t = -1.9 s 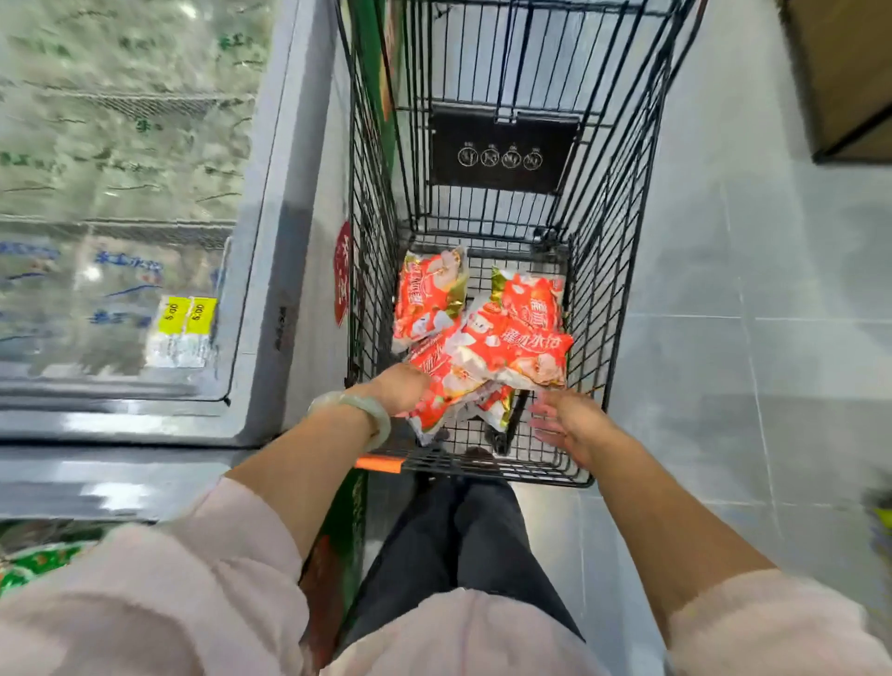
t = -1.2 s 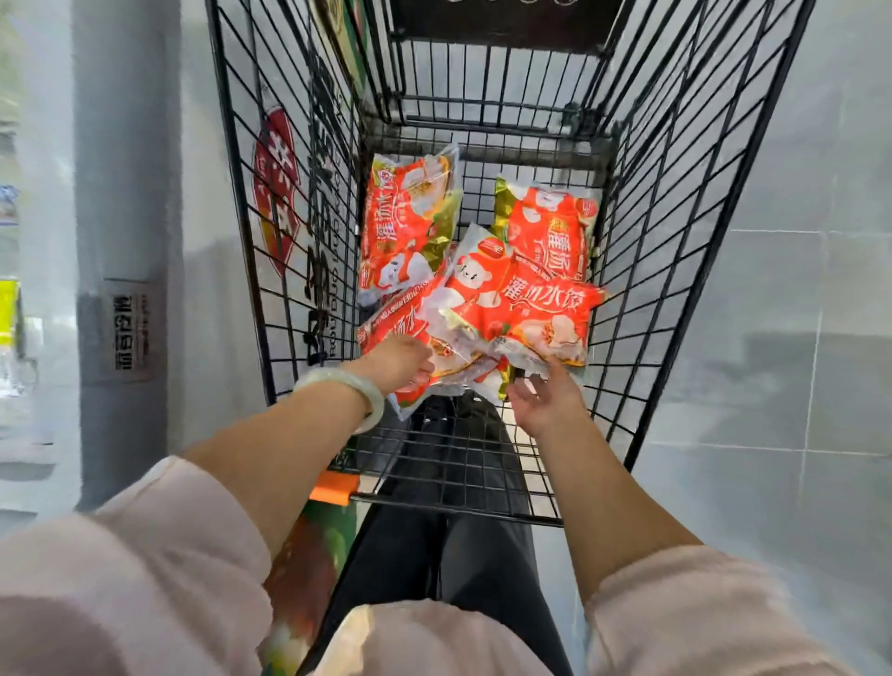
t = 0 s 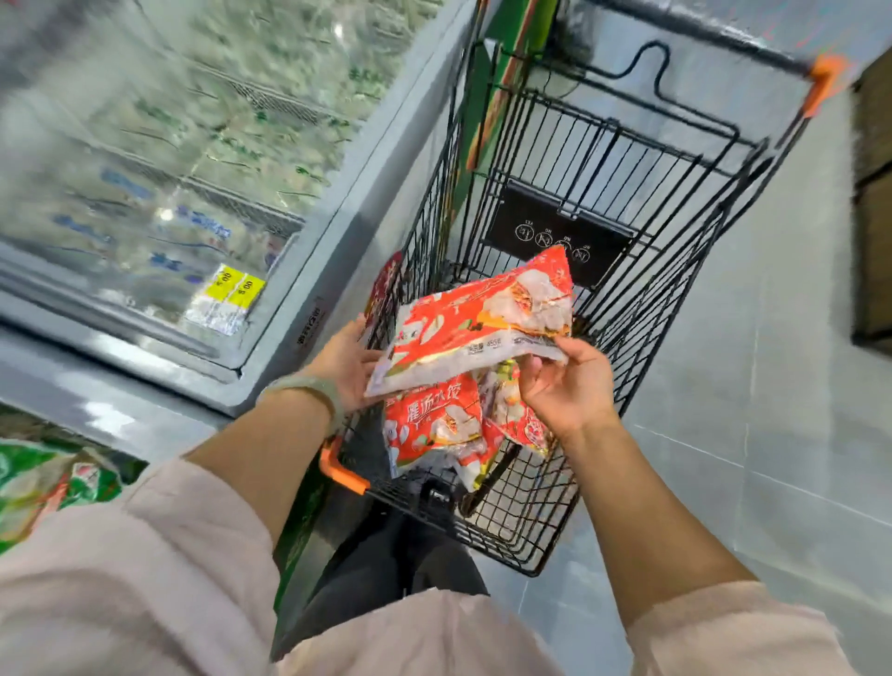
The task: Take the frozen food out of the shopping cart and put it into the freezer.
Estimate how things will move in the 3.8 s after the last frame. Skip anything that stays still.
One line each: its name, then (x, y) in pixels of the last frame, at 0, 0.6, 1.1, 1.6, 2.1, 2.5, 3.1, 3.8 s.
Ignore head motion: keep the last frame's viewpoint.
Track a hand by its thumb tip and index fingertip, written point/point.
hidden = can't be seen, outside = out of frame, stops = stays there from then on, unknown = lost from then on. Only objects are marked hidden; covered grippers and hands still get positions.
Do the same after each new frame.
red dumpling bag with white edges: (477, 323) (254, 358) outside outside outside outside outside outside
left hand: (366, 316)/(400, 355) (137, 370)/(186, 384) outside outside outside outside outside outside
right hand: (544, 346)/(527, 328) (321, 342)/(311, 351) outside outside outside outside outside outside

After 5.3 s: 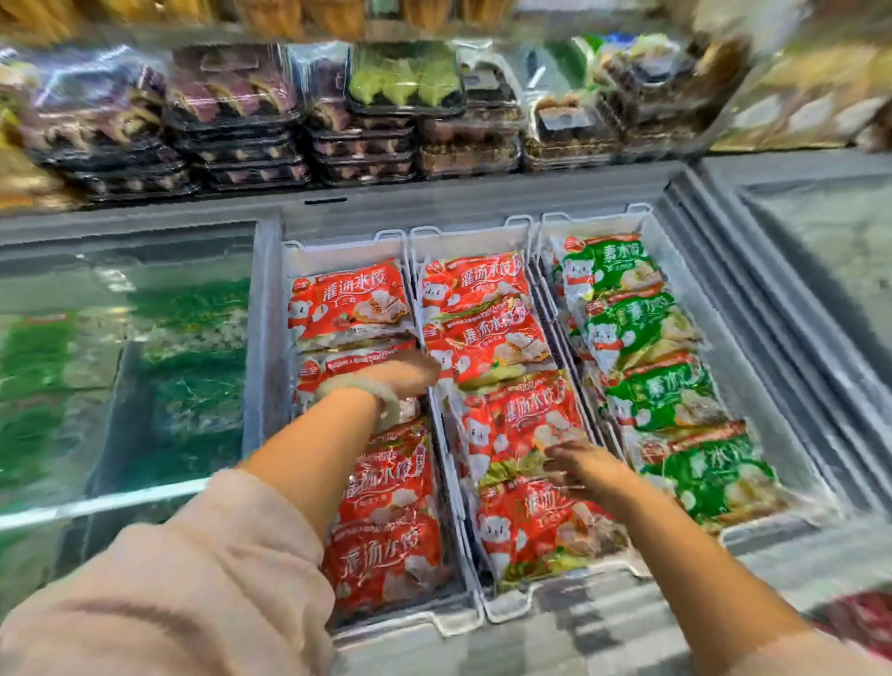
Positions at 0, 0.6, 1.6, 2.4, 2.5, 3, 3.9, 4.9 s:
left hand: (447, 379)/(445, 386) (644, 483)/(623, 476) outside outside outside outside outside outside
right hand: (557, 455)/(548, 458) (788, 566)/(777, 568) outside outside outside outside outside outside

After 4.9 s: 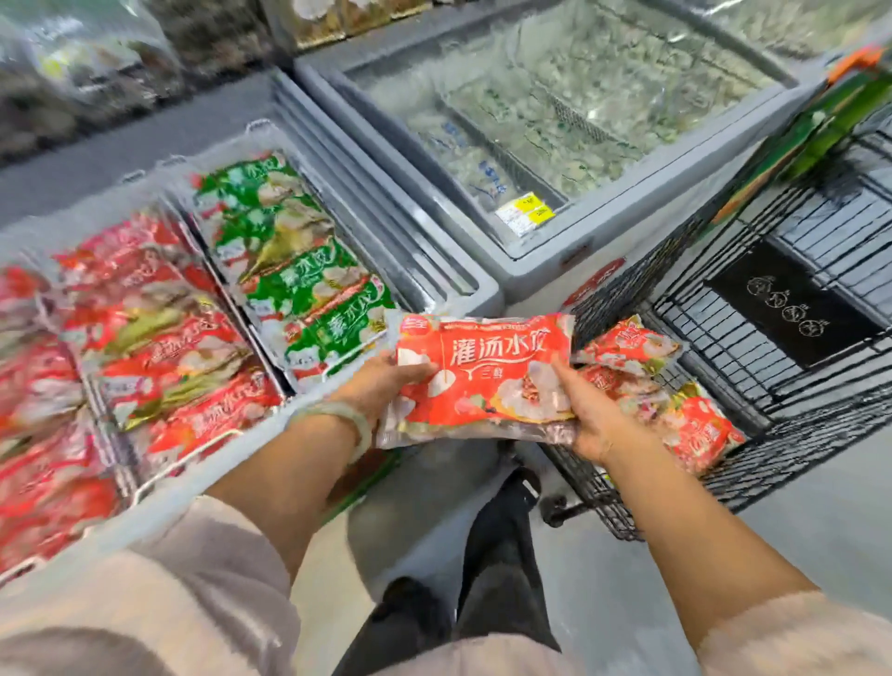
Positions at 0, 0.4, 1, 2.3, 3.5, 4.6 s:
red dumpling bag with white edges: (481, 378) (317, 408) (161, 376) outside outside outside
left hand: (440, 372)/(446, 364) (273, 410)/(280, 402) (58, 406)/(104, 404) unknown
right hand: (542, 358)/(518, 375) (416, 374)/(397, 385) (267, 312)/(258, 328) (34, 355)/(14, 365) outside/(19, 358) (180, 373)/(172, 380)

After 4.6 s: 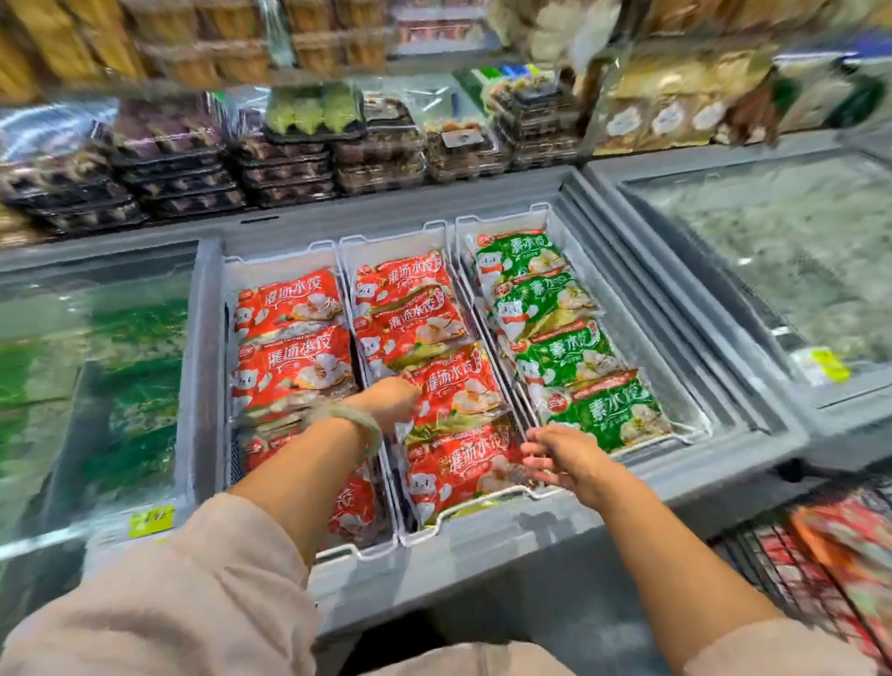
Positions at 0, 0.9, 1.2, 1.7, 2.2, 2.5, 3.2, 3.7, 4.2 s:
red dumpling bag with gold edges: hidden (854, 524) (854, 524) (854, 524) (854, 524) (854, 524) (861, 526) outside outside
left hand: (419, 396)/(419, 401) (887, 550)/(863, 548) outside outside outside outside (868, 523)/(873, 534) outside outside
right hand: (533, 434)/(525, 437) outside outside outside outside outside outside outside outside

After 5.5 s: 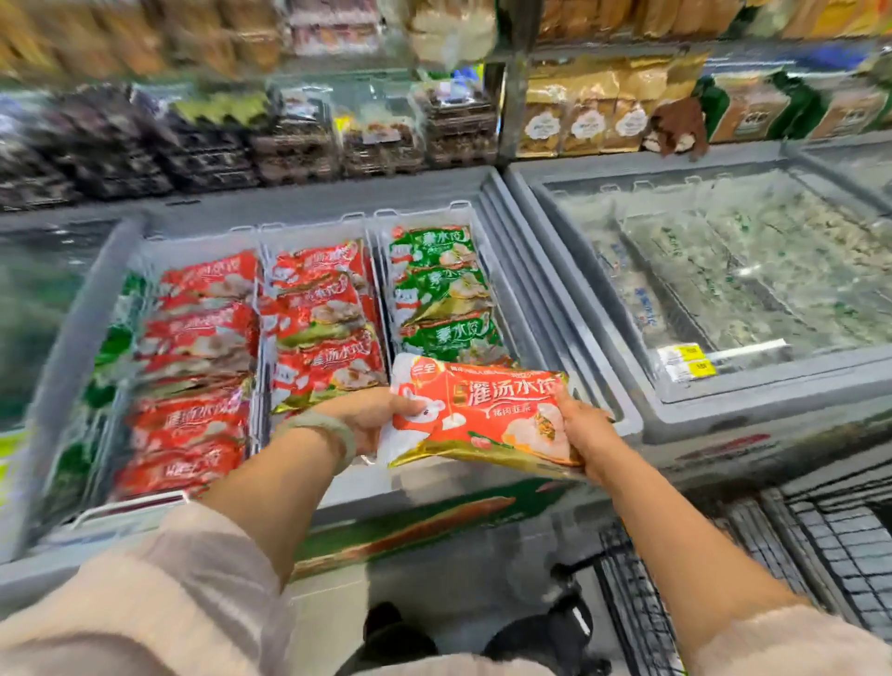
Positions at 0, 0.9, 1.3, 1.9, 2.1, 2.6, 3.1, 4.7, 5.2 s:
red dumpling bag with gold edges: (481, 415) (278, 408) (211, 423) (181, 395) stops
left hand: (423, 411)/(426, 411) (203, 424)/(219, 426) (147, 444)/(151, 440) (153, 416)/(146, 406) (185, 418)/(172, 396) (180, 412)/(173, 394) (250, 405)/(257, 409) (748, 536)/(767, 543) (728, 566)/(715, 566)
right hand: (547, 382)/(531, 409) (318, 354)/(327, 369) (263, 388)/(261, 391) (201, 399)/(211, 378) (193, 400)/(214, 383) (197, 397)/(213, 384) (327, 395)/(321, 394) (827, 671)/(811, 665) (796, 639)/(782, 637)

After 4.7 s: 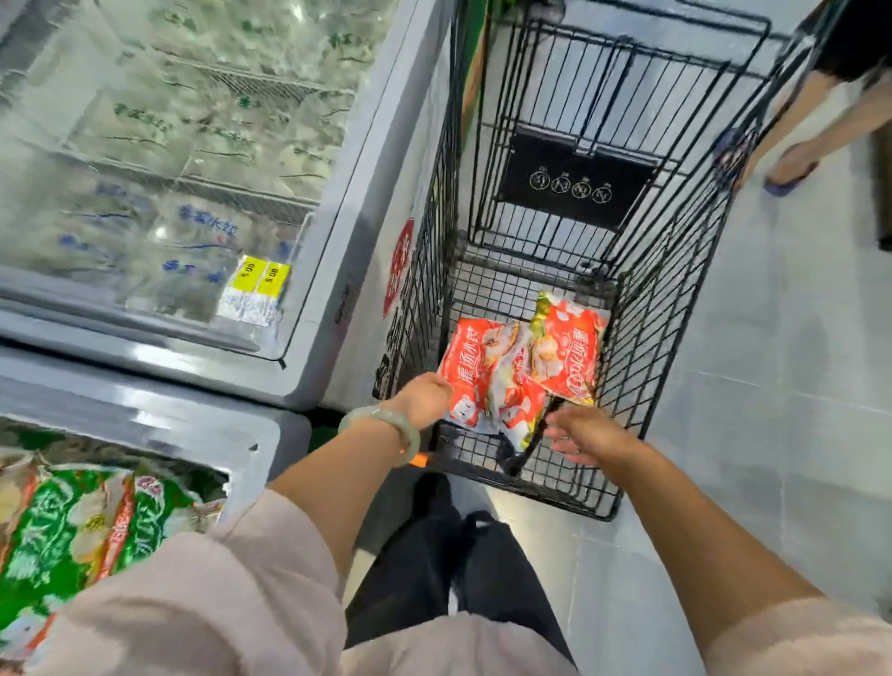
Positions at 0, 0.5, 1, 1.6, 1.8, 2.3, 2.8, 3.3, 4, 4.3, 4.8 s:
red dumpling bag with white edges: (477, 369) (477, 369) (481, 366) (478, 354) (494, 336) (482, 298) (313, 380) outside outside outside outside
left hand: (440, 389)/(449, 392) (473, 372)/(471, 374) (466, 358)/(469, 359) (458, 360)/(464, 355) (456, 354)/(463, 349) (411, 325)/(434, 355) (202, 459)/(258, 447) outside outside outside outside
right hand: (554, 414)/(546, 419) (538, 370)/(533, 377) (505, 335)/(516, 341) (494, 328)/(486, 326) (523, 308)/(508, 307) (521, 250)/(493, 254) (329, 316)/(298, 316) outside outside outside outside

